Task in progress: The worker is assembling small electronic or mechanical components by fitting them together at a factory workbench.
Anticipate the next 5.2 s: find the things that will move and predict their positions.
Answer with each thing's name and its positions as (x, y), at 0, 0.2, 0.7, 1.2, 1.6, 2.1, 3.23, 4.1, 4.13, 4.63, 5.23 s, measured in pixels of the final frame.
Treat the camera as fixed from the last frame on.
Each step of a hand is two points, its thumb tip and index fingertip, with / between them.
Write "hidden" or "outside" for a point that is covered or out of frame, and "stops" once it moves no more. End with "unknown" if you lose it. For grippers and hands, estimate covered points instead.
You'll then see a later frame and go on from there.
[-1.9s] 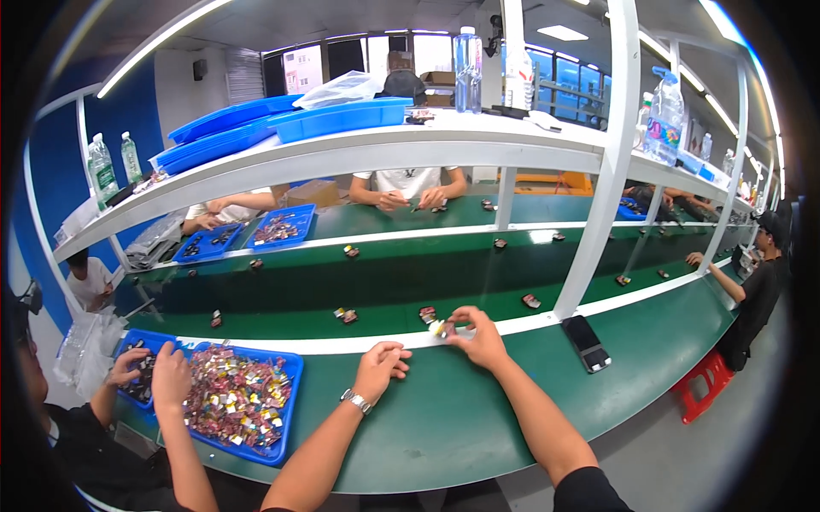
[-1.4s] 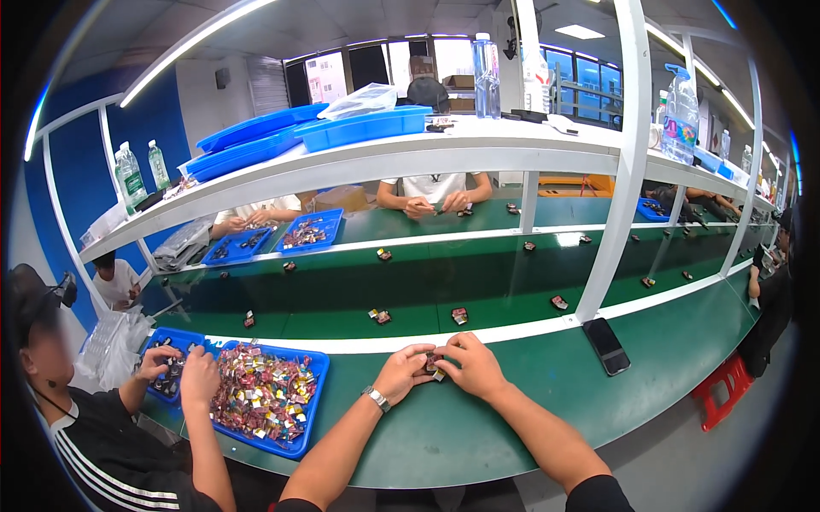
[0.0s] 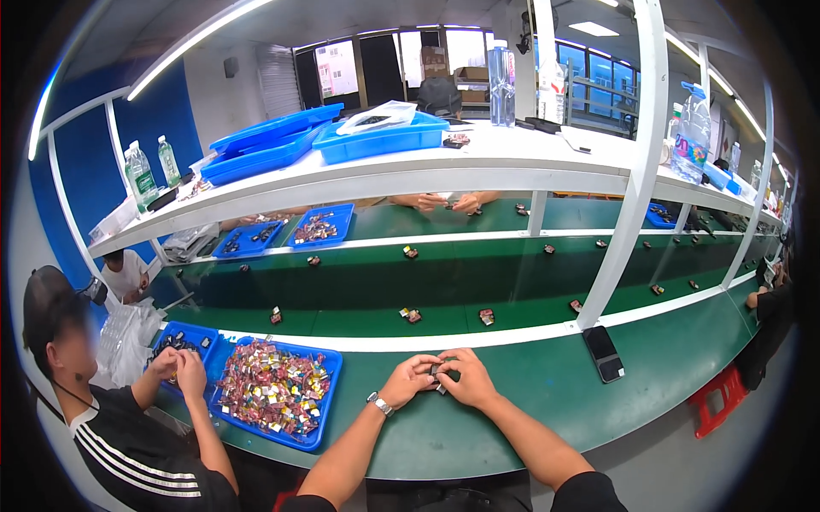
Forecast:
small black housing with red wires and battery: (437, 375) (440, 372) (468, 357) (466, 357) (461, 354) (472, 347) (484, 342) (461, 348) (460, 349) (468, 346) (460, 316)
left hand: (432, 378)/(438, 362) (430, 378)/(436, 364) (426, 375)/(431, 363) (425, 373)/(431, 364) (424, 374)/(428, 364) (423, 374)/(427, 364) (422, 371)/(427, 359) (426, 370)/(431, 358) (425, 369)/(430, 358) (423, 367)/(425, 355) (418, 363)/(420, 354)
right hand: (441, 377)/(441, 374) (441, 381)/(441, 377) (437, 380)/(436, 374) (434, 380)/(432, 374) (432, 382)/(429, 373) (433, 381)/(430, 371) (437, 376)/(435, 368) (436, 374)/(434, 365) (436, 373)/(433, 365) (430, 376)/(431, 361) (433, 334)/(438, 321)

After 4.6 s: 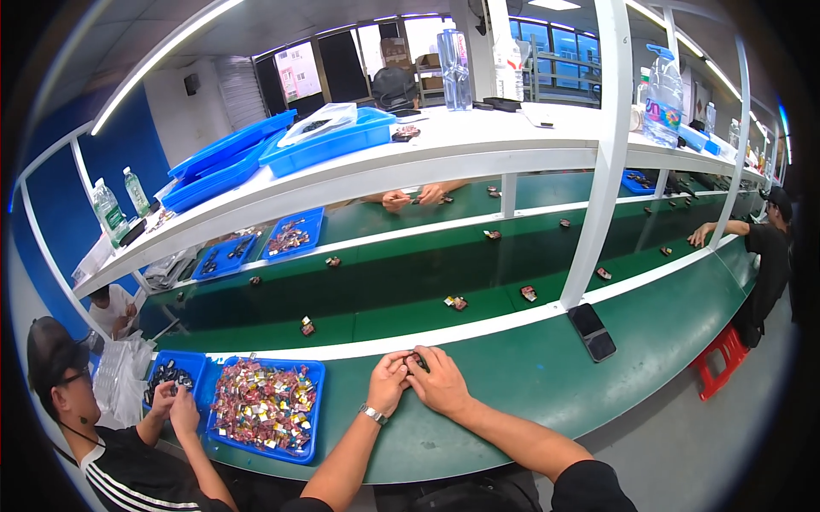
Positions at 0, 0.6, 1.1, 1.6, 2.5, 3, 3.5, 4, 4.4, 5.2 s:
small black housing with red wires and battery: (418, 362) (420, 322) (502, 292) stops
small black housing with red wires and battery: (456, 302) (456, 302) (472, 298) (400, 380) (411, 355) (426, 357) (441, 362) (440, 365) (444, 357) (461, 353)
left hand: (406, 365)/(407, 353) (401, 362)/(402, 352) (404, 359)/(408, 355) (413, 365)/(428, 363) (421, 367)/(425, 357) (422, 375)/(426, 359) (419, 375)/(421, 360) (420, 370)/(423, 366) (415, 370)/(419, 360) (413, 370)/(418, 361)
right hand: (414, 374)/(412, 359) (414, 330)/(417, 316) (466, 312)/(472, 294) (430, 378)/(421, 355) (432, 373)/(429, 367) (431, 377)/(428, 372) (430, 372)/(426, 368) (429, 374)/(427, 372) (426, 375)/(425, 370) (423, 375)/(420, 370)

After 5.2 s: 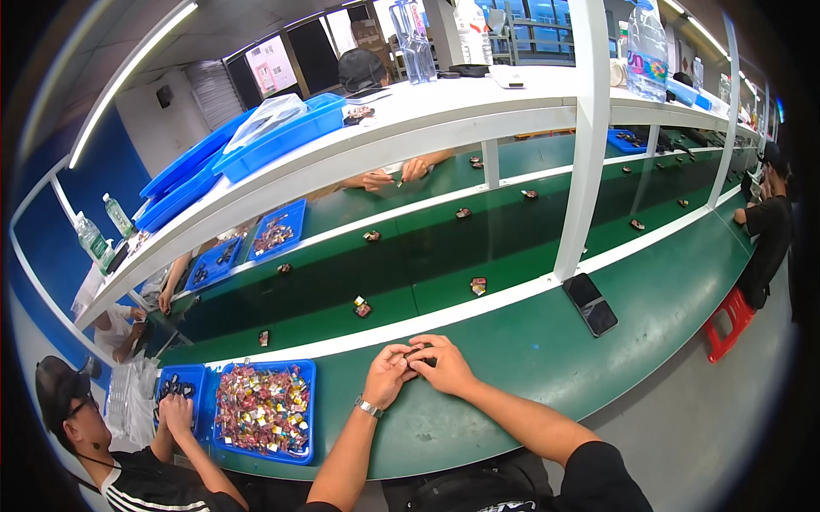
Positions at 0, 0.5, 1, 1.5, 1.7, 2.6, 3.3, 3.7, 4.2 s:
small black housing with red wires and battery: (420, 357) (392, 349) (383, 344) (396, 342) (382, 335) (365, 349) (378, 348) (393, 353) (438, 292)
right hand: (415, 364)/(411, 359) (416, 364)/(412, 358) (415, 365)/(410, 357) (417, 368)/(410, 361) (414, 368)/(407, 359) (417, 358)/(413, 350) (414, 358)/(413, 352) (420, 355)/(420, 347) (454, 285)/(458, 276)

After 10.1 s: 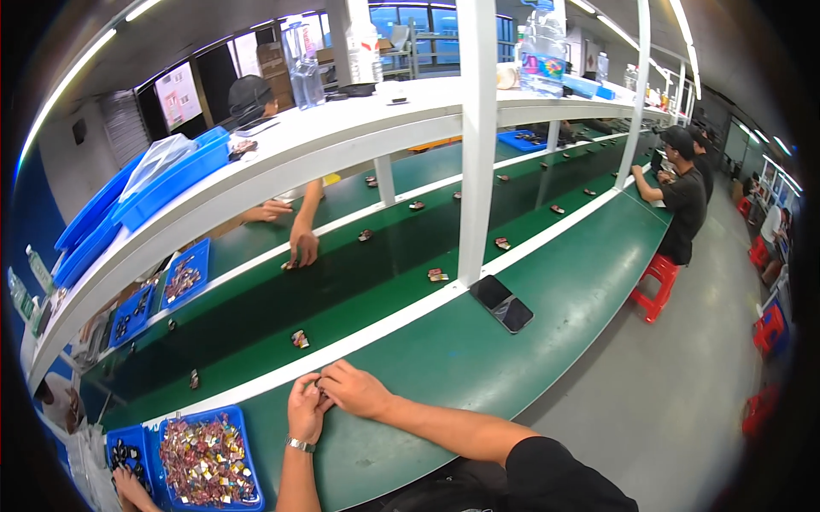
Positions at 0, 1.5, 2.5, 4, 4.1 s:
small black housing with red wires and battery: (320, 387) hidden (406, 281) stops
small black housing with red wires and battery: (300, 339) (320, 326) (330, 389) (327, 383) (327, 383)
right hand: (329, 391)/(325, 384) (323, 326)/(332, 306) (342, 389)/(332, 381) (333, 395)/(334, 391) (333, 395)/(334, 391)

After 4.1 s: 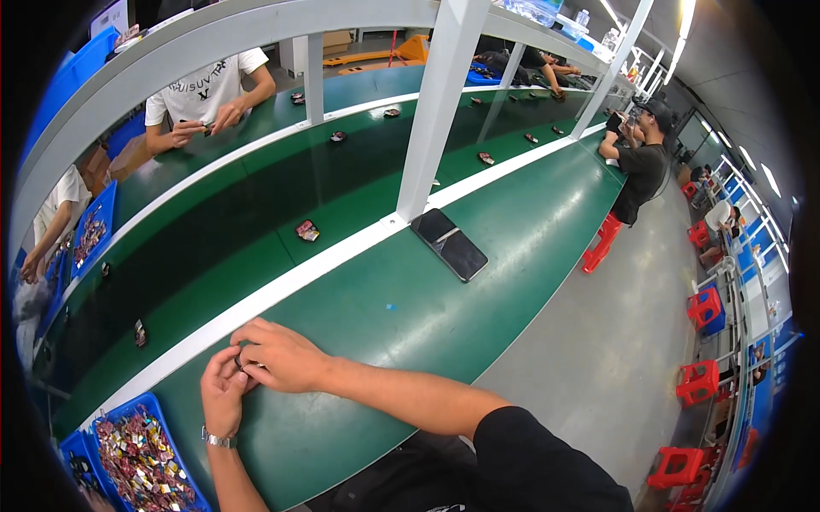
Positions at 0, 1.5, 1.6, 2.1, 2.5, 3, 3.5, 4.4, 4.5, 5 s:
small black housing with red wires and battery: (241, 361) (251, 358) (250, 357) (257, 355) (253, 357) (246, 359) (256, 356) (244, 358) stops

